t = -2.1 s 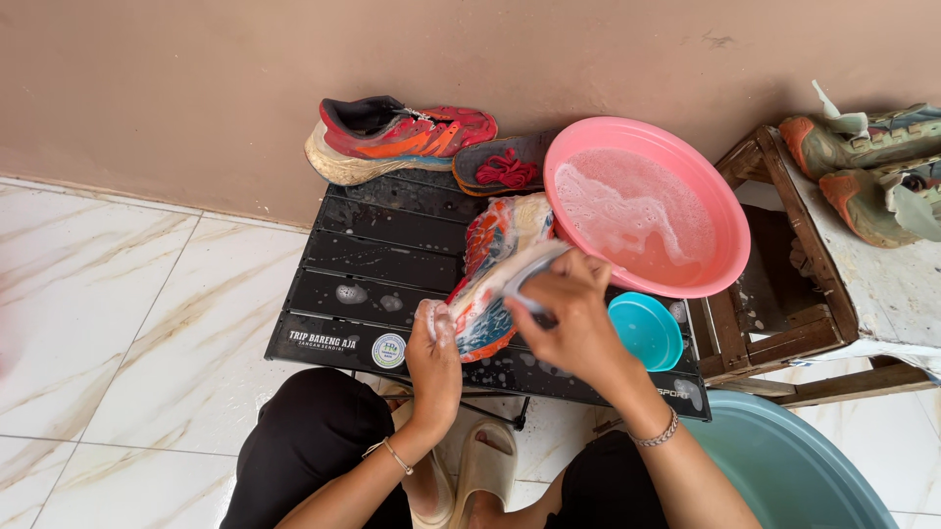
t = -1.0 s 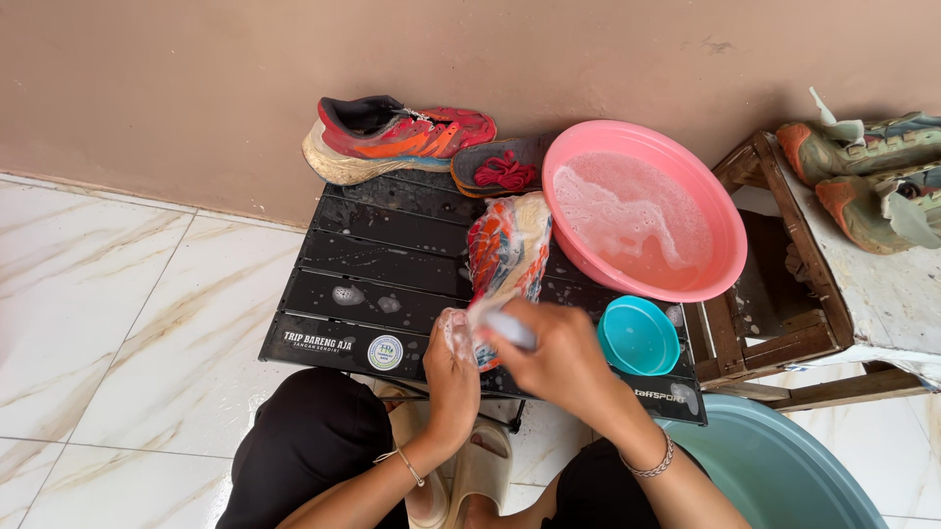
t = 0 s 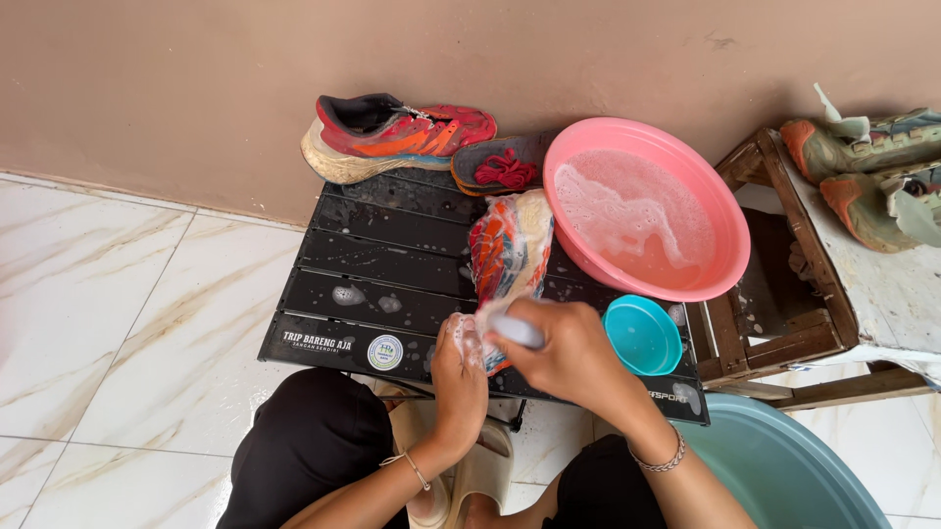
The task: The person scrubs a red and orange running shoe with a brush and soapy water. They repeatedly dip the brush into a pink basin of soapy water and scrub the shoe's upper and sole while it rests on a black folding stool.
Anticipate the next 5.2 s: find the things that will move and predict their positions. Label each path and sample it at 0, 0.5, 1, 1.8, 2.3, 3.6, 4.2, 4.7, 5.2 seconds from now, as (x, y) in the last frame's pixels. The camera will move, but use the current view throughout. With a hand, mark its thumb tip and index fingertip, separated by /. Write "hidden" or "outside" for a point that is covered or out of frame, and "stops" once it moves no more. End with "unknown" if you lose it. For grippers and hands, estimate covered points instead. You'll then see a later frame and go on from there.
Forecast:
soapy red and orange running shoe: (509, 270) (509, 271) (510, 270) (506, 263) (491, 261) (485, 262) (485, 260) stops
white scrub brush: (510, 325) (535, 305) (540, 298) (511, 327) (529, 293) (506, 319) (491, 336) (501, 331) (488, 336)
left hand: (466, 327)/(479, 337) (480, 341)/(491, 333) (511, 371)/(492, 333) (486, 362)/(482, 337) (489, 336)/(467, 298) (471, 316)/(455, 298) (468, 306)/(455, 291) (467, 302)/(453, 288) (458, 292)/(444, 280)
right hand: (491, 338)/(517, 343) (518, 309)/(529, 312) (518, 302)/(533, 311) (492, 335)/(504, 338) (510, 303)/(523, 307) (490, 334)/(507, 335) (471, 344)/(481, 355) (488, 341)/(499, 349) (471, 348)/(477, 359)

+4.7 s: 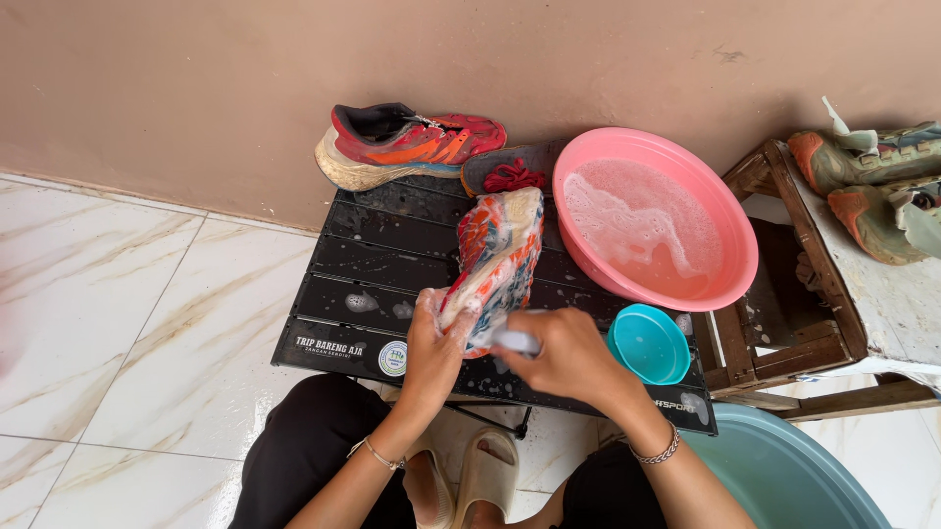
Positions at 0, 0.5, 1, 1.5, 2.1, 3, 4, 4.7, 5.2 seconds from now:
white scrub brush: (513, 338) (500, 343) (507, 348) (499, 345) (618, 245) (500, 341) (495, 353) (496, 344) (509, 331)
left hand: (478, 309)/(464, 295) (470, 299)/(455, 287) (458, 298)/(448, 290) (452, 289)/(438, 282) (472, 304)/(457, 292) (463, 296)/(451, 291) (464, 303)/(449, 292) stops
right hand: (500, 348)/(511, 357) (483, 354)/(489, 366) (497, 356)/(507, 365) (479, 356)/(489, 367) (605, 252)/(619, 250) (488, 351)/(497, 355) (479, 359)/(497, 367) (480, 350)/(496, 361) (497, 333)/(507, 345)

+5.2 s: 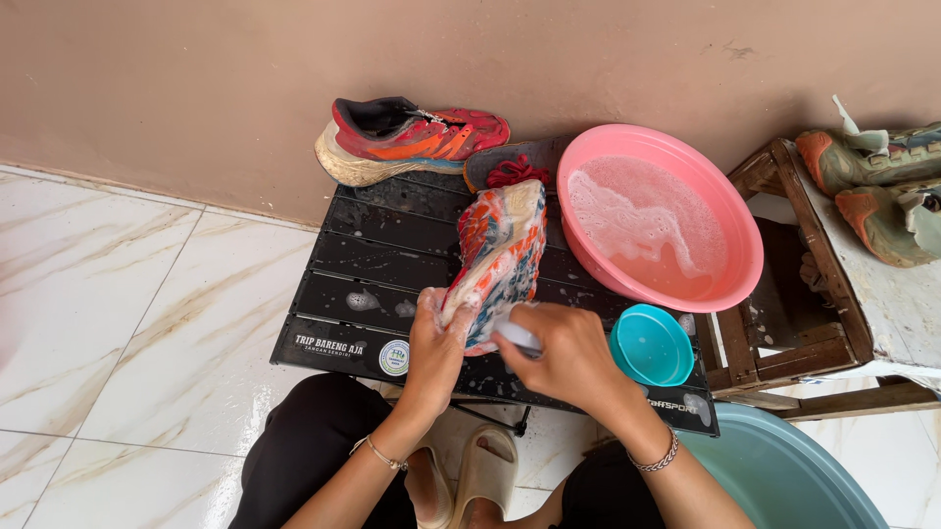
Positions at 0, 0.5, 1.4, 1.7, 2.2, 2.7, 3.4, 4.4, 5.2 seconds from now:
white scrub brush: (513, 332) (502, 339) (514, 325) (514, 322) (493, 359) (532, 298) (532, 300) (516, 328) (529, 312)
left hand: (475, 303)/(457, 290) (467, 301)/(460, 295) (474, 303)/(464, 297) (474, 302)/(465, 293) (474, 305)/(463, 294) (477, 308)/(460, 297) (473, 314)/(457, 309) (470, 299)/(447, 287) (469, 291)/(451, 285)
right hand: (501, 335)/(511, 347) (479, 347)/(485, 358) (498, 329)/(510, 336) (499, 323)/(511, 336) (477, 365)/(495, 378) (514, 299)/(530, 309) (522, 303)/(535, 312) (505, 335)/(517, 337) (514, 323)/(529, 325)

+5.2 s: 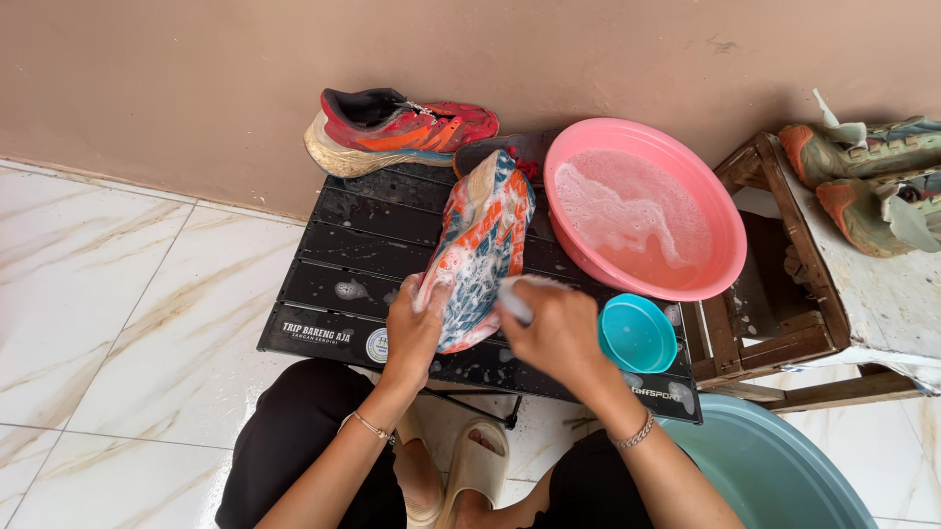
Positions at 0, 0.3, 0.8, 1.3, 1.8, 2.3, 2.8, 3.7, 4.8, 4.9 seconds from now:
soapy red and orange running shoe: (476, 251) (474, 251) (467, 247) (471, 255) (477, 257) (486, 268) stops
white scrub brush: (516, 300) (517, 300) (508, 316) (510, 315) (520, 291) (513, 306) (496, 318) (509, 284) stops
left hand: (457, 279)/(441, 275) (449, 272)/(432, 268) (424, 269)/(417, 269) (443, 271)/(423, 265) (444, 280)/(419, 273) (481, 326)/(461, 290) (462, 352)/(446, 289) (454, 349)/(443, 290) stops
right hand: (501, 310)/(515, 312) (504, 310)/(513, 307) (479, 318)/(492, 334) (494, 328)/(511, 330) (498, 297)/(515, 304) (493, 310)/(512, 322) (475, 320)/(486, 330) (486, 286)/(507, 298) (497, 292)/(519, 304) (499, 296)/(522, 306)

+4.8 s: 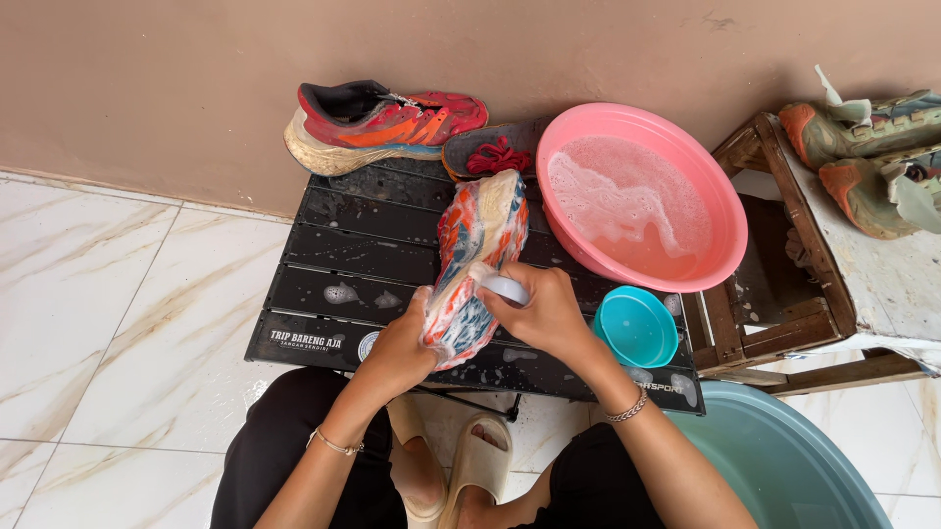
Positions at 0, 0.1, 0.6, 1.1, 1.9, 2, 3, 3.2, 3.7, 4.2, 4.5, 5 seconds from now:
soapy red and orange running shoe: (475, 267) (474, 268) (473, 270) (474, 264) (471, 262) (471, 262) (470, 263) (470, 263) (466, 260) (468, 262) (464, 291) (471, 290)
white scrub brush: (500, 285) (502, 288) (507, 270) (504, 288) (480, 316) (502, 282) (486, 346) (500, 326) (489, 327) (516, 279) (513, 276) (471, 332)
left hand: (445, 353)/(426, 288) (445, 353)/(428, 291) (442, 353)/(426, 289) (460, 330)/(427, 254) (443, 339)/(429, 272) (447, 339)/(435, 268) (443, 337)/(430, 269) (443, 336)/(432, 266) (457, 330)/(428, 268) (458, 290)/(427, 261) (458, 296)/(441, 267) (443, 278)/(437, 273)
right hand: (486, 293)/(509, 304) (488, 297)/(512, 306) (489, 270)/(510, 281) (486, 299)/(502, 296) (461, 323)/(471, 329) (486, 288)/(504, 288) (474, 363)/(476, 359) (483, 339)/(491, 346) (473, 337)/(483, 341) (499, 288)/(517, 287) (493, 294)/(506, 292) (452, 343)/(473, 351)

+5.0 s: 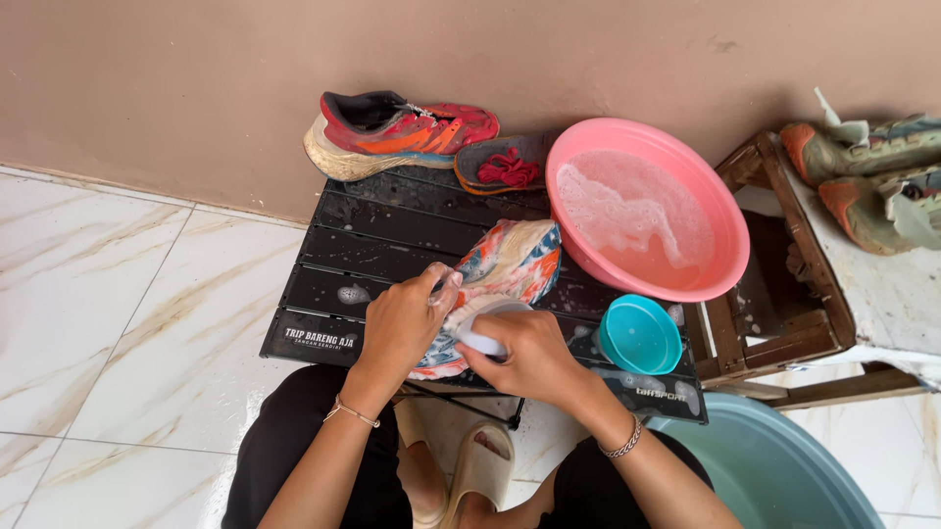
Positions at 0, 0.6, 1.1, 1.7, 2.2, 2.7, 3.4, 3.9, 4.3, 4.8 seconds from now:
white scrub brush: (484, 334) (500, 302) (502, 325) (513, 313) (498, 347) (514, 332) (477, 379) (517, 328) (531, 291) (532, 296)
left hand: (457, 282)/(450, 277) (450, 297)/(450, 272) (447, 296)/(446, 273) (447, 292)/(444, 272) (447, 291)/(443, 272) (448, 291)/(443, 272) (446, 289)/(443, 271) (444, 291)/(443, 274) (435, 282)/(427, 276) (466, 277)/(440, 274)
right hand: (465, 344)/(486, 352) (479, 308)/(495, 317) (487, 340)/(494, 346) (500, 331)/(509, 336) (492, 364)/(493, 364) (511, 353)/(507, 345) (485, 400)/(476, 393) (508, 338)/(508, 337) (518, 298)/(530, 300) (521, 304)/(534, 305)

